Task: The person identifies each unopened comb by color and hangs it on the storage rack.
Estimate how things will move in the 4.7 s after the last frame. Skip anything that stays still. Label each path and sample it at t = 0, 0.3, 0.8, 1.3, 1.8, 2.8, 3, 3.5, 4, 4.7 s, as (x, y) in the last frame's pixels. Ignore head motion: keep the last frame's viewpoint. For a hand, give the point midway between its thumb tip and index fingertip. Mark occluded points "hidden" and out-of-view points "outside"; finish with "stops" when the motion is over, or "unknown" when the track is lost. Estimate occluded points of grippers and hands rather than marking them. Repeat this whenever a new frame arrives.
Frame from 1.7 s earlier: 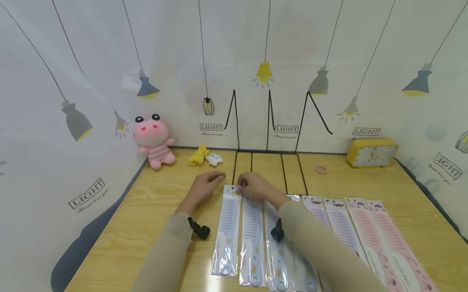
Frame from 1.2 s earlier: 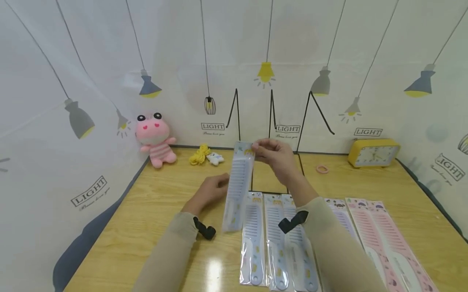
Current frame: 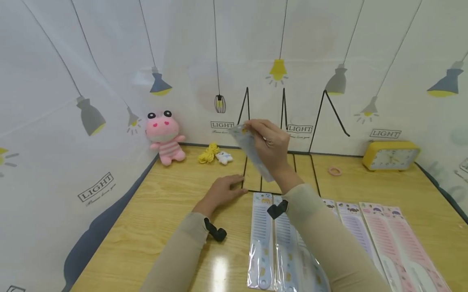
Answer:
blue comb in clear packaging: (252, 154) (252, 158) (253, 157) (253, 151) (251, 139) (246, 130) stops
right hand: (247, 124) (242, 125) (244, 124) (244, 119) (247, 108) (251, 104) (253, 110) (255, 134) (260, 168) (264, 194)

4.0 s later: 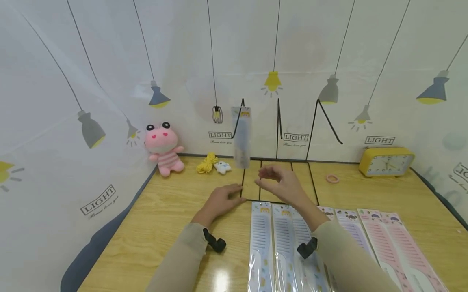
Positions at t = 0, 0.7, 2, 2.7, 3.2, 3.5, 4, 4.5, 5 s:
blue comb in clear packaging: (261, 248) (261, 248) (258, 245) (261, 230) (260, 228) (261, 226) (257, 198) (253, 175) (254, 166)
right hand: (257, 175) (262, 202) (265, 200) (268, 184) (267, 180) (267, 179) (256, 166) (243, 148) (238, 138)

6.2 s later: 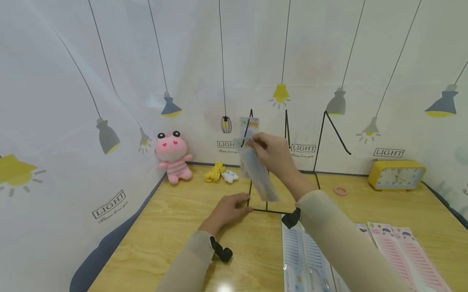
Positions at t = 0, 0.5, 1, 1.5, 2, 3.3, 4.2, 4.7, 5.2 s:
blue comb in clear packaging: (258, 173) (252, 162) (250, 152) stops
right hand: (248, 143) (251, 133) (253, 127) (256, 129) (257, 131) (292, 201) (289, 221) (287, 224) (288, 226)

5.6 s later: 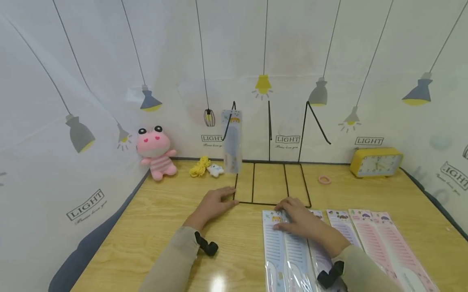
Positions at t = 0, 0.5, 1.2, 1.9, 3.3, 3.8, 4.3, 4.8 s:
blue comb in clear packaging: (275, 256) (275, 256) (276, 248) (259, 234) (259, 216) (271, 201) (269, 186) (255, 178)
right hand: (272, 214) (272, 215) (277, 204) (281, 196) (291, 186) (296, 164) (277, 152) (240, 147)

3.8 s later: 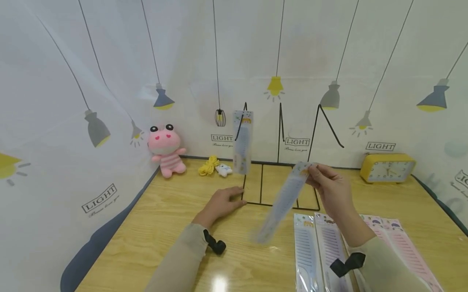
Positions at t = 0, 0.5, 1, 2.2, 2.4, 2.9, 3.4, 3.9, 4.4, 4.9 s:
blue comb in clear packaging: (283, 202) (283, 187) (269, 178) (250, 161) (246, 155) (239, 151) stops
right hand: (307, 166) (289, 153) (252, 148) (243, 130) (244, 127) (245, 123) (246, 120) (248, 121) (250, 124) (254, 134)

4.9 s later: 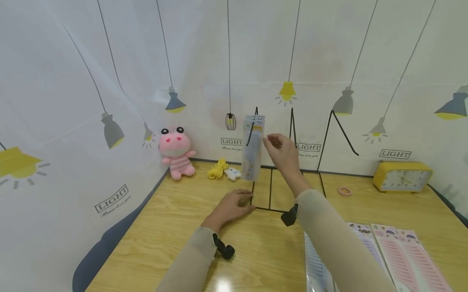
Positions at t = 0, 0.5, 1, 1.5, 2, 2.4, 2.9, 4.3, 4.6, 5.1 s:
blue comb in clear packaging: (316, 267) (316, 267) (316, 267) (316, 267) (316, 267) (316, 267) (316, 267) (306, 266) (307, 267) (304, 250)
right hand: (265, 138) (268, 161) (283, 180) (311, 213) (314, 220) (312, 221) (312, 224) (313, 227) (315, 225) (325, 207)

